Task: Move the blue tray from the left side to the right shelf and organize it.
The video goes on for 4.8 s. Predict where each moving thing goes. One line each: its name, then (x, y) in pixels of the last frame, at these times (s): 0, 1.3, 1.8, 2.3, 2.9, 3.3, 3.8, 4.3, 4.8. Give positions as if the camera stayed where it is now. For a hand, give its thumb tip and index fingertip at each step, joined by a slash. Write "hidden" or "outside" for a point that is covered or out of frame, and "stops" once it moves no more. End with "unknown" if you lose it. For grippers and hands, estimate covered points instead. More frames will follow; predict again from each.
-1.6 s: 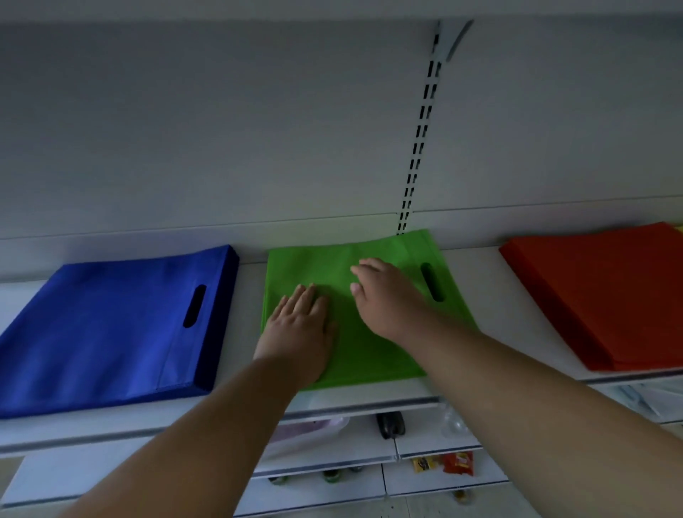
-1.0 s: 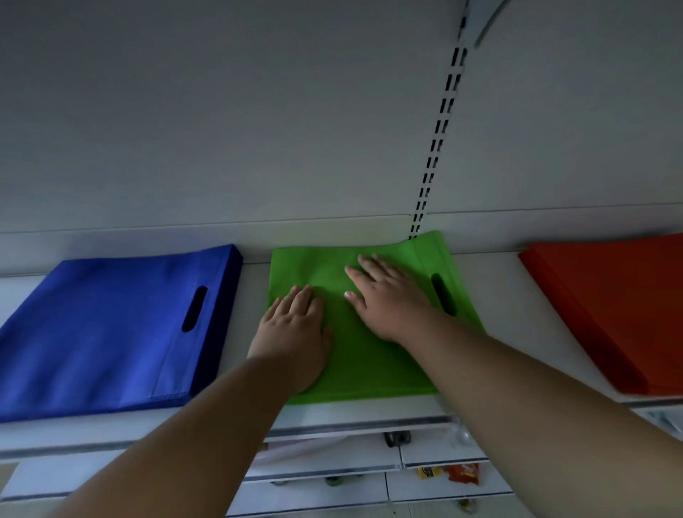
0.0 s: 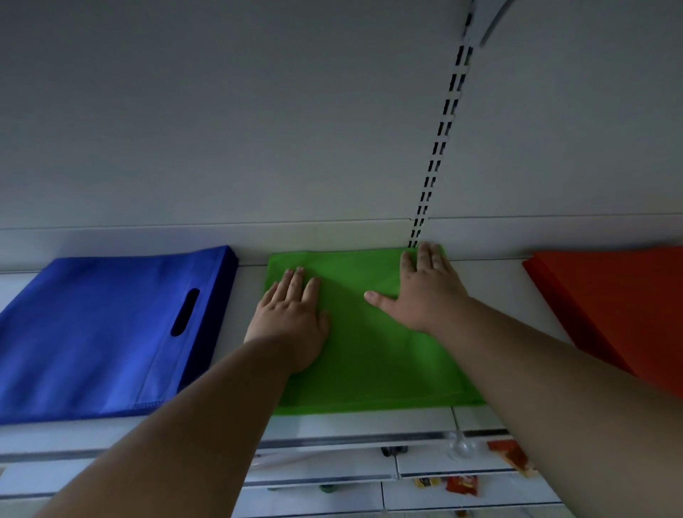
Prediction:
stack of red tote bags: (630, 312) (630, 312) (630, 312) (630, 312) (630, 312) outside (632, 313) (647, 315) (638, 312)
left hand: (327, 302)/(314, 267) (331, 350)/(327, 305) (334, 350)/(322, 306) (419, 387)/(420, 340) (654, 376)/(622, 341) (660, 350)/(656, 369) (613, 352)/(613, 357) outside/(630, 324) (654, 398)/(601, 327)
right hand: (369, 290)/(408, 246) (390, 358)/(410, 291) (388, 351)/(423, 284) (521, 328)/(535, 281) outside outside/(677, 350) outside outside outside

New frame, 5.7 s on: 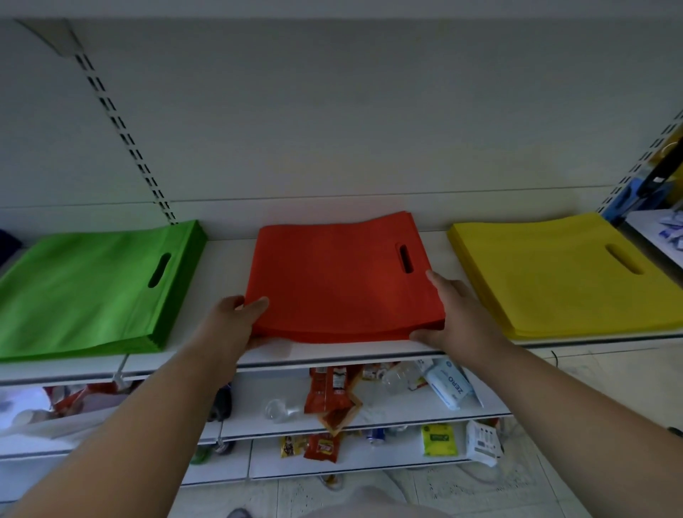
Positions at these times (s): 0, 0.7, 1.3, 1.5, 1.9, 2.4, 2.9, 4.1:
stack of red tote bags: (341, 278) (326, 268) (326, 279) (331, 276) (328, 278) (327, 275) stops
left hand: (267, 301)/(263, 304) (247, 301)/(249, 297) (279, 347)/(261, 294) (281, 340)/(269, 297) (255, 290)/(259, 291) (258, 264)/(265, 258) (242, 281)/(241, 277) (245, 292)/(250, 303)
right hand: (407, 335)/(430, 267) (404, 321)/(420, 272) (403, 333)/(417, 264) (388, 323)/(403, 279) (405, 269)/(407, 281) (393, 246)/(383, 248) (394, 262)/(408, 252) (309, 342)/(322, 282)

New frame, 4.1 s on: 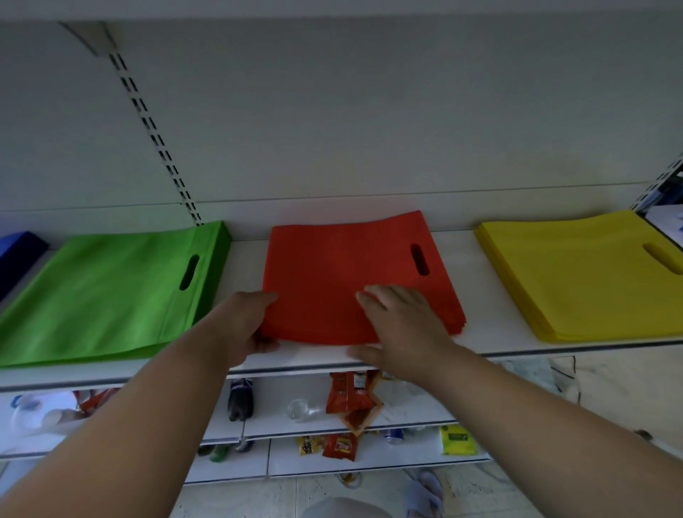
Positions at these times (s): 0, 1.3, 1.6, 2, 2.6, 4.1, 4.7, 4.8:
left hand: (277, 294)/(282, 305) (305, 351)/(262, 300) (291, 343)/(272, 288) (288, 343)/(268, 288) (280, 269)/(276, 282) (273, 263)/(265, 245) (311, 258)/(312, 234) (319, 261)/(309, 234)
right hand: (346, 345)/(355, 284) (424, 338)/(433, 278) (428, 340)/(430, 289) (430, 336)/(430, 292) (427, 248)/(421, 269) (430, 234)/(421, 242) (380, 238)/(387, 211) (349, 239)/(349, 213)

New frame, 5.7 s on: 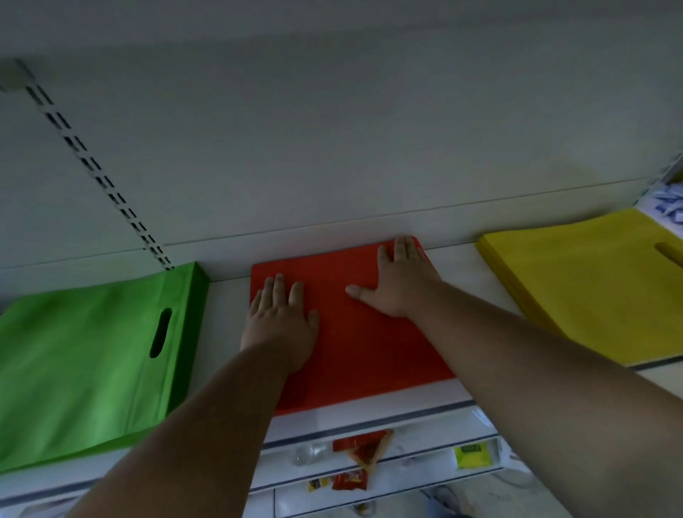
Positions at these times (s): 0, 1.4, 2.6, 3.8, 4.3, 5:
stack of yellow tote bags: (603, 283) (603, 283) (604, 277) (551, 282) stops
left hand: (315, 305)/(296, 274) (327, 350)/(309, 311) (590, 310)/(593, 323) (589, 350)/(515, 304) (583, 352)/(528, 295) (543, 326)/(521, 303)
right hand: (348, 286)/(387, 240) (385, 340)/(401, 270) (655, 364)/(613, 311) outside/(673, 277) (680, 345)/(676, 285) outside

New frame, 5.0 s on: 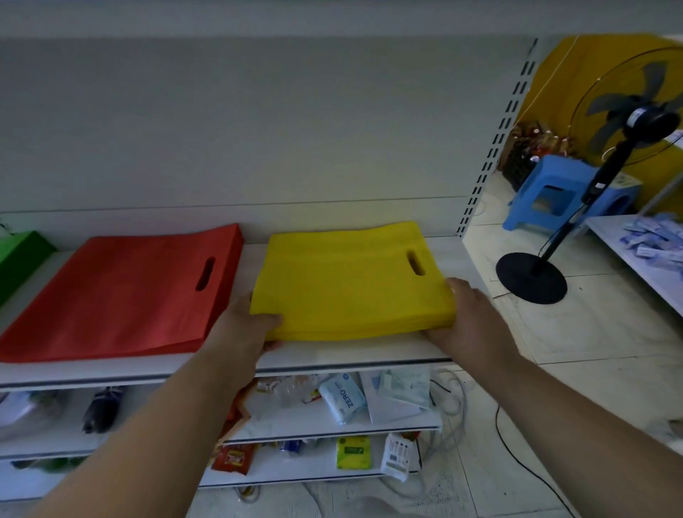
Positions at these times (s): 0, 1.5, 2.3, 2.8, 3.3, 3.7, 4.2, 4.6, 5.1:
left hand: (279, 315)/(274, 293) (291, 349)/(260, 291) (266, 344)/(268, 288) (273, 336)/(264, 288) (276, 349)/(265, 297) (282, 344)/(270, 302) (280, 345)/(277, 309) (278, 334)/(274, 309) (282, 344)/(261, 298)
right hand: (419, 331)/(443, 283) (413, 349)/(425, 286) (340, 352)/(355, 320) (306, 343)/(316, 323) (302, 351)/(314, 334) (314, 344)/(309, 330) (310, 342)/(308, 327) (333, 350)/(327, 315) (411, 341)/(435, 285)

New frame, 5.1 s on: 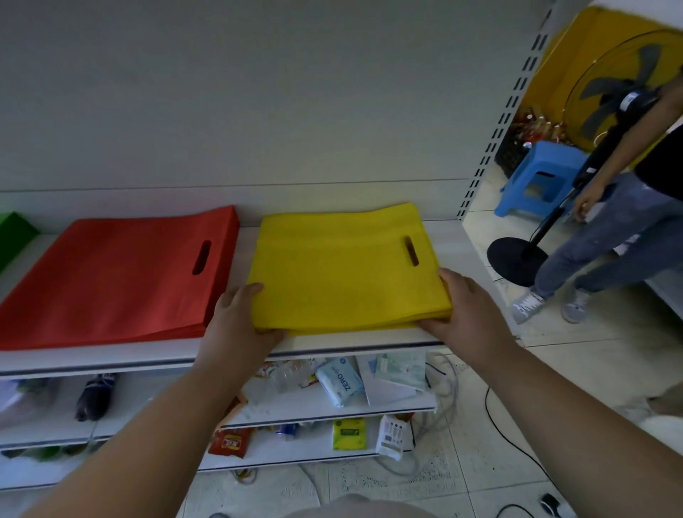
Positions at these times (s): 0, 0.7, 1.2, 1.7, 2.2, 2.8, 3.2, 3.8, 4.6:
left hand: (284, 328)/(262, 282) (287, 302)/(256, 285) (286, 283)/(281, 283) (287, 270)/(279, 266) (283, 287)/(279, 296) (279, 266)/(284, 264) (276, 272)/(271, 257) (267, 275)/(267, 266) (292, 327)/(273, 279)
right hand: (414, 324)/(438, 268) (415, 326)/(444, 275) (423, 325)/(449, 264) (341, 319)/(352, 279) (429, 320)/(454, 262) (427, 237)/(419, 247) (446, 238)/(435, 238) (445, 259)/(439, 250) (422, 328)/(439, 256)

